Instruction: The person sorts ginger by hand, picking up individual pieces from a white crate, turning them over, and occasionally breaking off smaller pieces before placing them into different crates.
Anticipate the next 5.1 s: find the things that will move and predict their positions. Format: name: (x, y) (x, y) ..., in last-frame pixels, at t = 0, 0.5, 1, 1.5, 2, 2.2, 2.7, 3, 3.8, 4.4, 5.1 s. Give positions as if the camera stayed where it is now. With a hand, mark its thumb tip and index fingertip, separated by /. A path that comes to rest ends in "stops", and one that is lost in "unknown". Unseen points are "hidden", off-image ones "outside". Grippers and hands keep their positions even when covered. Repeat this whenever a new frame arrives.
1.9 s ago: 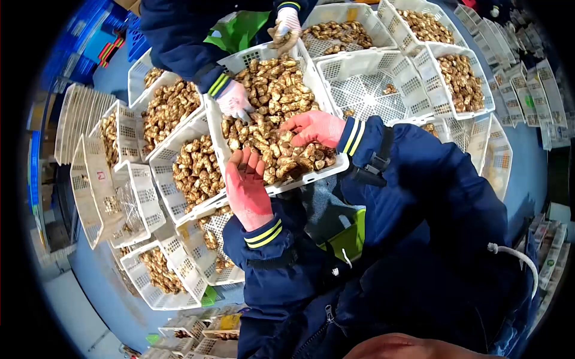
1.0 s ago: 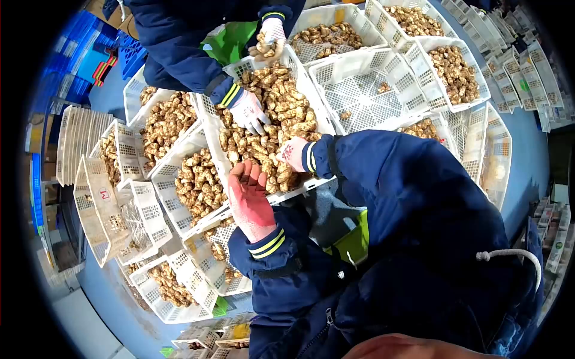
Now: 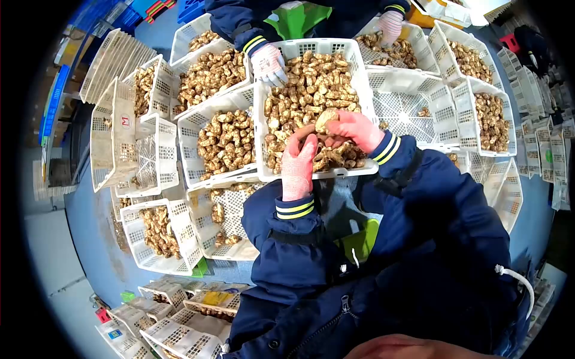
small pale-tipped ginger piece: hidden hidden hidden hidden (325, 124) (327, 112) (369, 93) hidden hidden hidden hidden
slender ginger piece: hidden hidden hidden hidden hidden hidden hidden hidden (316, 121) (379, 60) hidden
left hand: (310, 135)/(311, 125) (290, 132)/(298, 126) (287, 132)/(295, 126) (285, 132)/(295, 126) (285, 132)/(294, 126) (285, 132)/(294, 126) (284, 132)/(293, 126) (283, 132)/(291, 126) (315, 134)/(319, 132) (285, 132)/(292, 125) (282, 131)/(290, 124)
right hand: (331, 120)/(322, 124) (375, 59)/(373, 57) (332, 108)/(321, 98) (365, 96)/(357, 87) (335, 126)/(326, 126) (332, 116)/(321, 106) (371, 82)/(366, 79) (339, 105)/(334, 97) (328, 118)/(311, 105) (384, 58)/(386, 61) (346, 101)/(328, 94)

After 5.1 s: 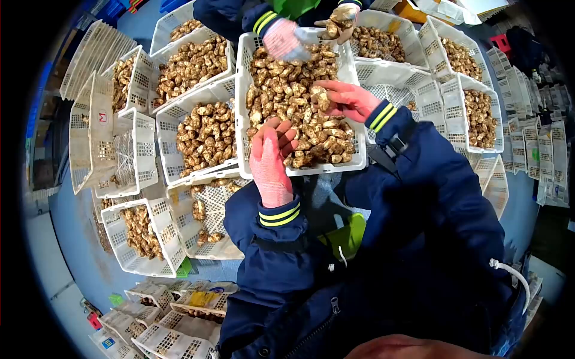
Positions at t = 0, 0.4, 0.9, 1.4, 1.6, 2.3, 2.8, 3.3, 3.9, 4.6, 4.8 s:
long pale ginger piece: hidden hidden hidden hidden (298, 131) (310, 121) (315, 116) (320, 111) hidden hidden hidden
right hand: (335, 94)/(315, 86) (329, 111)/(311, 99) (315, 110)/(306, 98) (301, 147)/(288, 130) (307, 125)/(292, 115) (315, 111)/(300, 97) (318, 112)/(303, 102) (331, 85)/(310, 94) (375, 54)/(369, 56) (343, 111)/(323, 98) (333, 128)/(311, 111)

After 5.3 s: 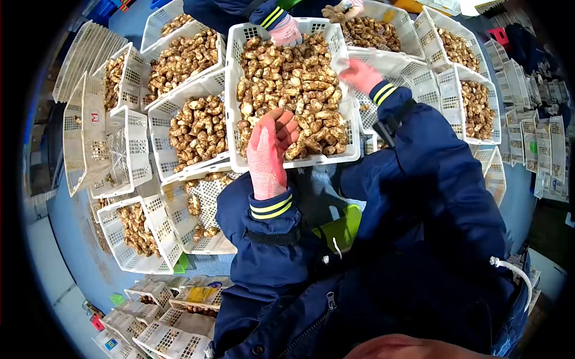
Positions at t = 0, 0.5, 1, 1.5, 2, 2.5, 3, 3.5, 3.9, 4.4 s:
mottled ginger piece: hidden (329, 113) (302, 122) (317, 115) (330, 99) hidden hidden hidden hidden hidden
thick tan ginger piece: hidden hidden hidden hidden hidden hidden (311, 110) (300, 115) (316, 113) hidden
left hand: (267, 118)/(277, 109) (264, 120)/(275, 112) (302, 124)/(296, 112) (271, 117)/(279, 110) (271, 116)/(280, 110) (269, 113)/(278, 109) (266, 118)/(274, 110) (298, 124)/(311, 124) (282, 122)/(294, 118) (248, 126)/(261, 114)
right hand: (341, 74)/(343, 62) (334, 126)/(332, 112) (322, 134)/(305, 111) (334, 117)/(313, 99) (337, 101)/(320, 86) (337, 66)/(336, 56) (315, 109)/(306, 99) (313, 116)/(296, 92) (322, 111)/(312, 100) (289, 121)/(285, 111)

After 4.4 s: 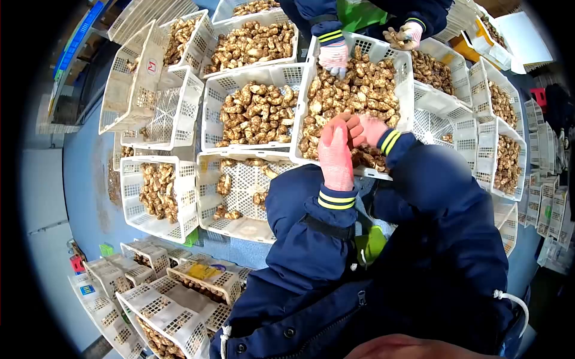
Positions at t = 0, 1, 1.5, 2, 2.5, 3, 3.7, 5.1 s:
small brown ginger piece: hidden (368, 131) (387, 121) (416, 91) hidden hidden hidden hidden
long mottled ginger piece: hidden hidden hidden hidden (383, 99) (397, 99) hidden hidden
left hand: (336, 120)/(345, 113) (354, 122)/(361, 118) (367, 126)/(369, 124) (365, 129)/(361, 122) (368, 131)/(368, 128) (371, 131)/(373, 129) stops
right hand: (350, 130)/(347, 120) (372, 140)/(374, 118) (400, 128)/(389, 109) (425, 87)/(414, 84) (384, 101)/(383, 98) (409, 105)/(395, 83) (393, 97)/(390, 89) (391, 121)/(388, 121)

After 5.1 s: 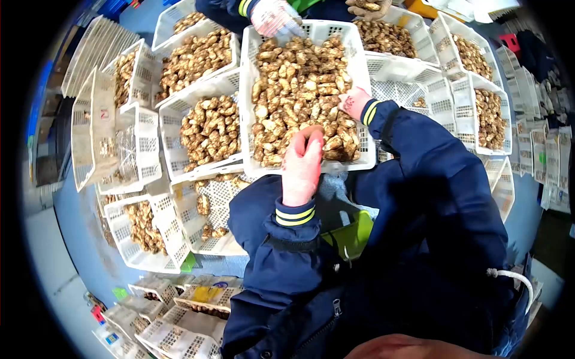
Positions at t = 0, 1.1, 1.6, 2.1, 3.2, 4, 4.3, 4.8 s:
large oblong ginger piece: hidden hidden hidden hidden hidden (315, 132) (327, 120) (306, 132)
left hand: (317, 134)/(319, 129) (353, 152)/(350, 150) (339, 144)/(346, 141) (273, 135)/(285, 126) (270, 133)/(277, 124) (287, 132)/(300, 111) (280, 128)/(309, 122) (283, 130)/(300, 116)
right hand: (348, 103)/(346, 104) (377, 64)/(375, 51) (301, 124)/(288, 115) (328, 106)/(310, 91) (341, 108)/(330, 98) (330, 142)/(323, 112) (337, 132)/(330, 106) (345, 118)/(337, 105)

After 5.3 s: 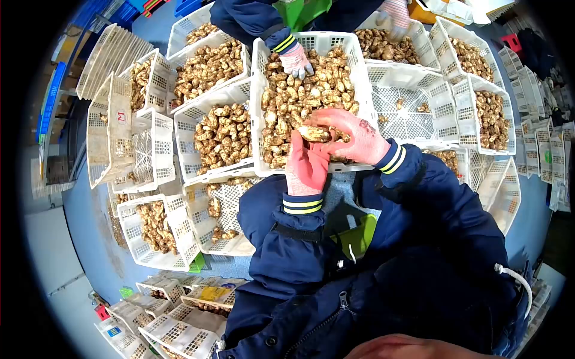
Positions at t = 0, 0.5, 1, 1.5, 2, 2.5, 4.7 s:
large oblong ginger piece: (314, 134) (318, 131) (340, 119) (342, 120) hidden hidden hidden
left hand: (293, 131)/(309, 121) (300, 131)/(324, 129) (320, 130)/(344, 136) (318, 130)/(336, 132) (266, 141)/(281, 132) (247, 146)/(262, 132) (279, 132)/(289, 125)
right hand: (327, 143)/(319, 118) (337, 129)/(326, 109) (343, 114)/(330, 100) (345, 123)/(329, 104) (270, 69)/(267, 60) (338, 122)/(336, 116) (339, 107)/(331, 98)

